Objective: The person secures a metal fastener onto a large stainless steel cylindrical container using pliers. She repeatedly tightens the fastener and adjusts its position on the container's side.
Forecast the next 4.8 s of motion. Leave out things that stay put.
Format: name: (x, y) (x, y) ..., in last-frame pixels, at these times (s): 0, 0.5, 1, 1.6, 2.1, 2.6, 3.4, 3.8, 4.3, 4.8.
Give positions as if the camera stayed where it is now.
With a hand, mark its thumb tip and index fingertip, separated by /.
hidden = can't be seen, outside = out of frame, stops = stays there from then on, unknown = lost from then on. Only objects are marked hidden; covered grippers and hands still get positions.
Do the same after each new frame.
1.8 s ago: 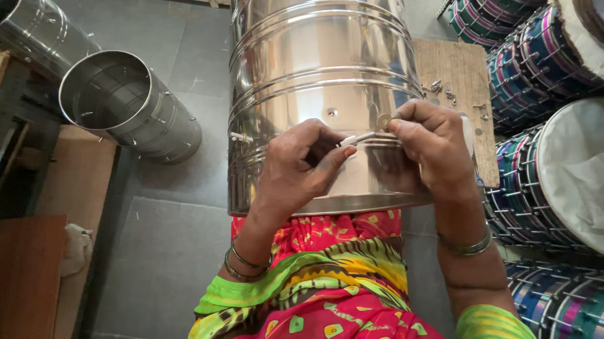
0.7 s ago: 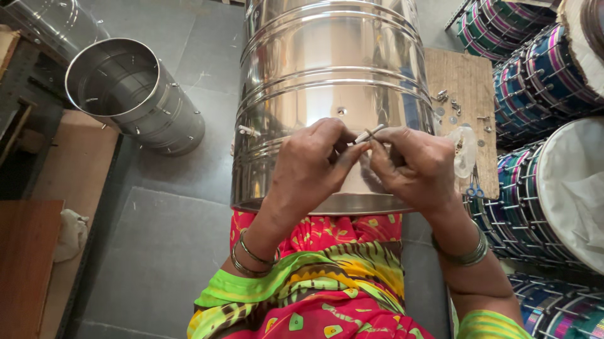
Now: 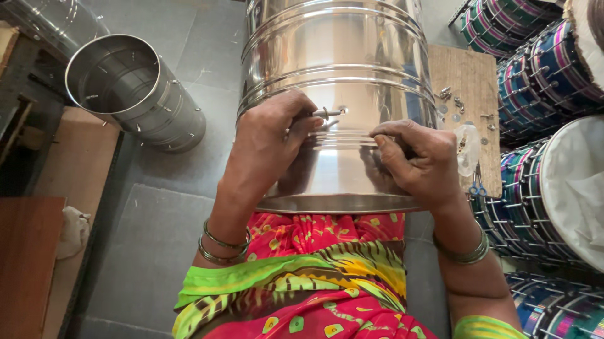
large stainless steel drum shell: (338, 99) (340, 100) (343, 101) (338, 98) (334, 101) (346, 112) stops
metal lug bolt: (324, 114) (338, 106) (338, 101) (338, 95) (332, 88) (334, 139) hidden hidden hidden hidden
round metal washer: (326, 114) (342, 109) hidden hidden hidden hidden hidden hidden hidden hidden
red-handled screwdriver: hidden hidden (454, 172) (454, 172) (454, 172) (454, 172) (454, 172) (454, 172) (479, 165) (515, 156)
left hand: (320, 120)/(308, 113) (338, 83)/(332, 89) (354, 93)/(352, 87) (344, 97)/(331, 90) (335, 90)/(326, 84) (326, 127)/(329, 130) (368, 218)/(378, 228) (366, 206)/(361, 224) (335, 217)/(321, 237) (285, 206)/(268, 227)
right hand: (380, 138)/(376, 132) (375, 136)/(372, 132) (376, 139)/(373, 132) (371, 128)/(368, 108) (338, 109)/(342, 97) (346, 156)/(346, 152) (386, 247)/(382, 235) (450, 193)/(446, 192) (444, 159)/(453, 156) (507, 162)/(519, 160)

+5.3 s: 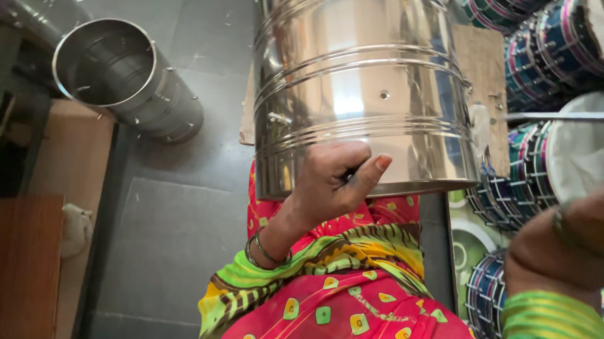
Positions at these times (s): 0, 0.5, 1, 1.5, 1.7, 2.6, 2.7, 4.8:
red-handled screwdriver: (562, 117) (456, 81) (464, 47) (442, 87) (443, 128) (462, 99) (455, 96) (411, 78)
left hand: (386, 160)/(351, 177) (387, 183)/(354, 195) (396, 187)/(363, 194) (383, 172)/(354, 181) (380, 172)/(347, 184) (375, 191)/(376, 162) (372, 190)/(379, 160) (372, 200)/(397, 179)
right hand: (534, 122)/(555, 112) (503, 58)/(530, 45) (479, 50)/(506, 37) (463, 146)/(487, 144) (452, 201)/(477, 205) (568, 82)/(538, 93) (563, 74)/(531, 88) outside

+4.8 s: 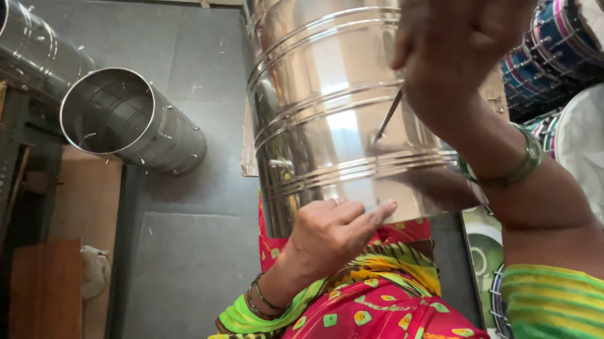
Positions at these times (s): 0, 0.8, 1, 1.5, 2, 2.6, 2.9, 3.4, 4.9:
large stainless steel drum shell: (349, 113) (393, 102) (396, 97) (392, 84) (396, 88) (372, 111) (362, 115) (354, 119) (345, 116)
red-handled screwdriver: (394, 108) (487, 145) (495, 148) (448, 117) (448, 117) (448, 117) (448, 117) hidden hidden
blue-handled scissors: hidden (580, 170) (573, 161) (559, 143) (530, 153) outside outside (599, 164) (408, 150)
left hand: (373, 222)/(393, 201) (336, 196)/(352, 174) (335, 197)/(351, 175) (332, 196)/(342, 175) (339, 201)/(358, 174) (351, 203)/(369, 183) (357, 206)/(373, 186) (357, 204)/(372, 184) (355, 223)/(370, 201)

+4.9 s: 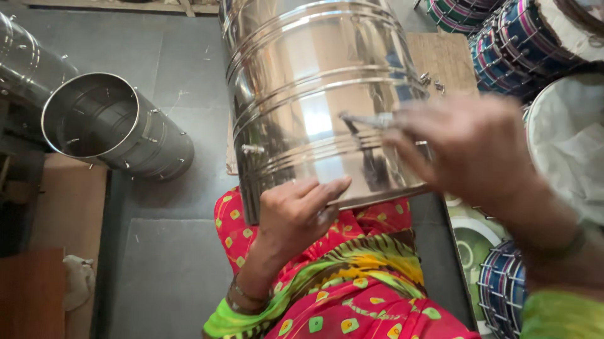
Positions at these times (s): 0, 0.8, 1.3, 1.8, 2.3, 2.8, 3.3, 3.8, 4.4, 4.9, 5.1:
large stainless steel drum shell: (323, 99) (346, 94) (336, 91) (343, 101) (338, 100) (327, 107) (327, 97) (333, 91) (332, 90) (333, 84) (330, 81)
blue-handled scissors: (379, 121) (400, 78) (374, 68) (364, 92) (345, 134) (349, 110) (352, 87) (355, 64) (388, 88) (369, 39) (371, 43)
left hand: (337, 204)/(350, 180) (338, 190)/(354, 165) (346, 201)/(361, 178) (344, 190)/(360, 164) (349, 173)/(346, 167) (349, 177)/(362, 161) (343, 182)/(355, 166) (310, 163)/(322, 140) (300, 171)/(319, 146) stops
right hand: (387, 135)/(403, 123) (395, 26)/(421, 32) outside/(364, 7) unknown

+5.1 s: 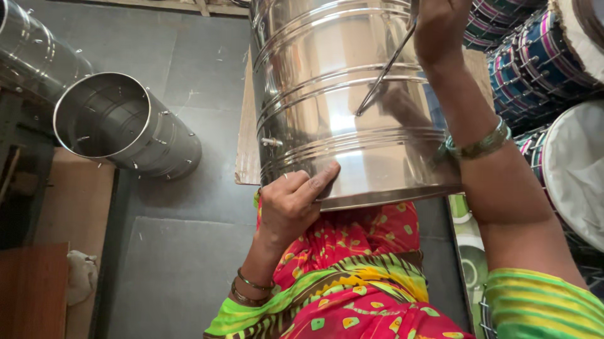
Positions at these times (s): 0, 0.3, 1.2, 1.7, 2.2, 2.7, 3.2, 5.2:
large stainless steel drum shell: (351, 99) (356, 111) (354, 111) (351, 109) (347, 112) (349, 110) (349, 113) (370, 119)
blue-handled scissors: (392, 61) (402, 63) (436, 129) (477, 76) (492, 100) (455, 94) (450, 126) hidden
left hand: (313, 188)/(336, 162) (311, 176)/(331, 153) (318, 177)/(338, 161) (305, 183)/(329, 162) (252, 187)/(264, 154) (260, 188)/(262, 161) (262, 193)/(263, 165) (361, 179)/(378, 155)
right hand: outside/(420, 13) outside/(435, 21) (466, 98)/(457, 99) (537, 0)/(531, 33) (572, 33)/(563, 72) (518, 28)/(514, 59) (488, 112)/(481, 119) unknown

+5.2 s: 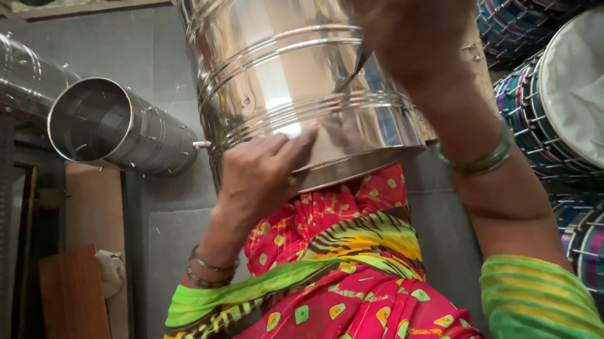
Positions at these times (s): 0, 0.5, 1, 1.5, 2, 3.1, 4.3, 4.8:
large stainless steel drum shell: (297, 89) (274, 84) (270, 90) (272, 83) (280, 97) (263, 98) (298, 100) (296, 91)
blue-handled scissors: hidden hidden (335, 50) (275, 135) (249, 140) hidden hidden hidden
left hand: (304, 156)/(313, 127) (302, 166)/(328, 133) (262, 184)/(290, 161) (277, 200)/(279, 179) (254, 206)/(250, 204) (269, 191)/(288, 163) (249, 176)/(262, 156) (242, 179)/(252, 148)

